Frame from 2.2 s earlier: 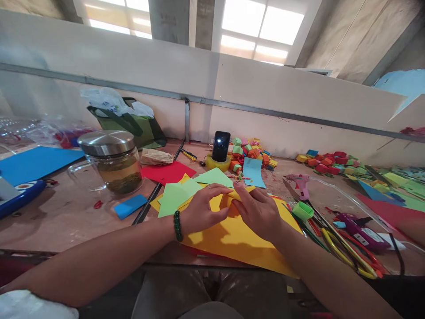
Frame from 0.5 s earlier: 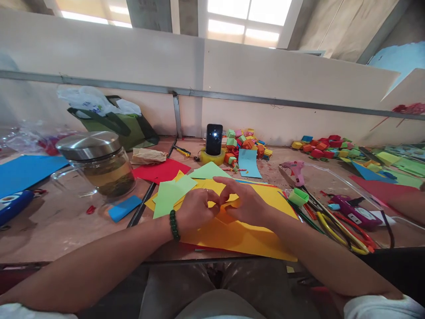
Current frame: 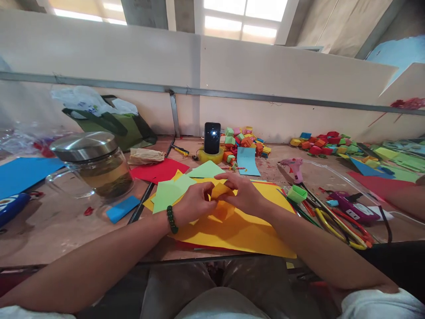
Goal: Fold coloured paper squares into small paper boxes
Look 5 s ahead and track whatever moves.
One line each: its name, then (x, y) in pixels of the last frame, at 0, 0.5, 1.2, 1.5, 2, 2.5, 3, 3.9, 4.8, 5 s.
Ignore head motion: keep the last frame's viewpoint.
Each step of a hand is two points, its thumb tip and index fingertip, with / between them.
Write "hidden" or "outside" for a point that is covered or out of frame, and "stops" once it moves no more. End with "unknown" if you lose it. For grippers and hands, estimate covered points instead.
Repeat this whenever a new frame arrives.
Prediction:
yellow folded paper box: (221, 197) (215, 188) (210, 186) (211, 185) (212, 185) (210, 192) (212, 192) (211, 187) (215, 195) (213, 192)
left hand: (213, 200)/(216, 200) (208, 188)/(205, 188) (209, 189)/(209, 187) (211, 190)/(214, 189) (210, 189)/(213, 187) (213, 195)/(212, 196) (215, 198)/(215, 198) (216, 189)/(217, 185) (215, 194)/(223, 191) (214, 191)/(220, 188)
right hand: (221, 194)/(214, 179) (222, 186)/(223, 191) (219, 188)/(215, 189) (220, 191)/(216, 184) (218, 189)/(219, 189) (214, 194)/(211, 196) (213, 195)/(216, 197) (220, 185)/(219, 184) (228, 191)/(226, 194) (226, 189)/(219, 190)

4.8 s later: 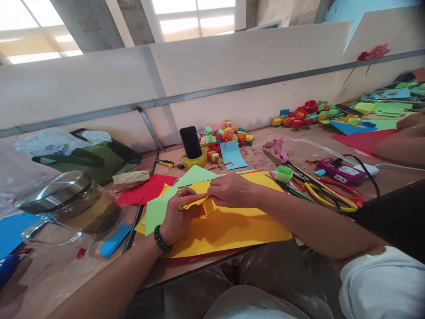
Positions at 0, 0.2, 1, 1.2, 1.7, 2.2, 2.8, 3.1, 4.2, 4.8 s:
yellow folded paper box: (201, 202) (197, 200) (194, 199) (195, 198) (199, 203) (200, 202) (203, 208) (204, 210) (206, 200) (207, 212)
left hand: (200, 201)/(207, 196) (197, 199)/(203, 194) (198, 199)/(199, 201) (198, 199)/(198, 202) (202, 204)/(202, 209) (202, 205)/(204, 210) (204, 207)/(203, 213) (203, 208)/(201, 215) (206, 205)/(199, 214) (201, 207)/(208, 211)
right hand: (213, 194)/(213, 197) (209, 193)/(204, 196) (205, 197)/(208, 199) (206, 191)/(209, 194) (209, 203)/(207, 200) (207, 197)/(204, 201) (212, 200)/(210, 201) (200, 202)/(210, 204) (212, 201)/(209, 195) (202, 205)/(207, 202)

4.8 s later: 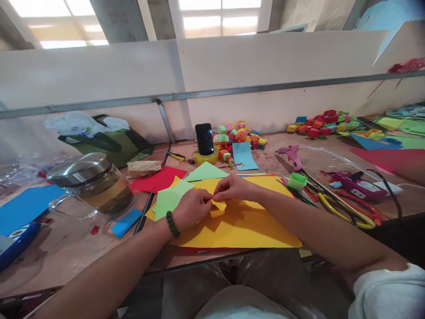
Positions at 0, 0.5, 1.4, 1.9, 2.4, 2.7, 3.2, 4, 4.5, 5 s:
yellow folded paper box: (216, 207) (217, 209) (211, 199) (215, 201) (215, 200) (217, 202) (218, 201) (223, 196) (218, 197) (208, 189)
left hand: (211, 202)/(216, 207) (213, 205)/(212, 205) (207, 178)/(222, 186) (215, 186)/(223, 180) (228, 213)/(220, 178) (224, 216)/(221, 179) (222, 213)/(227, 182) (223, 211)/(225, 180) (227, 210)/(225, 180) (207, 180)/(213, 190)
right hand: (213, 199)/(216, 198) (214, 202)/(217, 200) (216, 192)/(217, 194) (221, 194)/(214, 194) (221, 194)/(220, 197) (222, 198)/(222, 200) (221, 190)/(214, 193) (228, 191)/(223, 193) (224, 193)/(224, 196) (216, 202)/(215, 197)

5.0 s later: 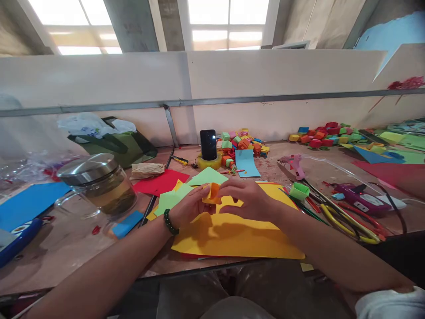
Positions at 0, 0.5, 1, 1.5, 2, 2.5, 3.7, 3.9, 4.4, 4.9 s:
yellow folded paper box: (212, 194) (212, 206) (211, 206) (212, 208) (215, 211) (215, 210) (212, 203) (213, 203) (215, 205) (223, 209)
left hand: (211, 185)/(216, 196) (213, 187)/(225, 192) (215, 186)/(220, 198) (212, 186)/(221, 201) (218, 191)/(222, 206) (215, 188)/(222, 201) (208, 185)/(224, 190) (209, 185)/(225, 192) (214, 188)/(223, 188) (230, 220)/(233, 197)
right hand: (220, 208)/(219, 203) (212, 216)/(223, 216) (212, 213)/(221, 218) (209, 212)/(218, 221) (213, 217)/(214, 219) (215, 216)/(211, 208) (217, 207)/(219, 216) (217, 209)/(220, 217) (217, 203)/(221, 212) (224, 199)/(215, 204)

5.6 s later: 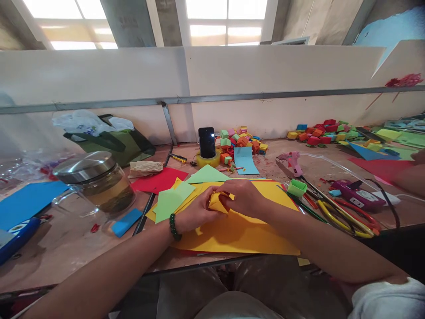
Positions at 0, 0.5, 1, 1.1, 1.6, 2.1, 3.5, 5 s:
yellow folded paper box: (219, 202) (217, 194) (216, 195) (216, 195) (216, 194) (213, 194) (222, 205) hidden
light green paper square: (207, 175) (207, 175) (207, 175) (207, 175) (207, 175) (207, 175) (207, 175) (220, 175)
left hand: (229, 216)/(229, 192) (226, 203)/(224, 181) (223, 202)/(220, 180) (221, 201)/(219, 179) (223, 207)/(218, 174) (211, 182)/(223, 188) (220, 194)/(220, 212) (198, 183)/(200, 184)
right hand: (222, 195)/(218, 196) (224, 185)/(224, 185) (212, 202)/(215, 205) (213, 201)/(218, 206) (212, 199)/(219, 202) (215, 201)/(216, 208) (229, 196)/(218, 197) (227, 173)/(231, 157)

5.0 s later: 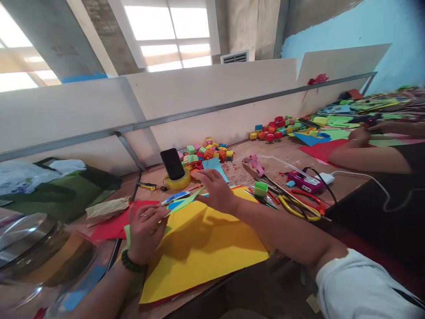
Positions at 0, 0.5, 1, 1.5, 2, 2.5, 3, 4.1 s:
light green paper square: (187, 200) (187, 207) (179, 240) (190, 249) (216, 255) (214, 238) (218, 244) (200, 265)
left hand: (166, 215)/(170, 214) (161, 211)/(171, 220) (174, 221)/(179, 204) (164, 249)/(191, 238) (197, 269)/(201, 267) (201, 241)/(191, 251) (202, 247)/(198, 257) (202, 241)/(190, 255)
right hand: (191, 199)/(192, 181) (195, 198)/(195, 192) (185, 212)/(182, 215) (208, 233)/(207, 241) (242, 236)/(234, 245) (231, 238)/(224, 224) (218, 241)/(231, 236) (207, 240)/(215, 248)

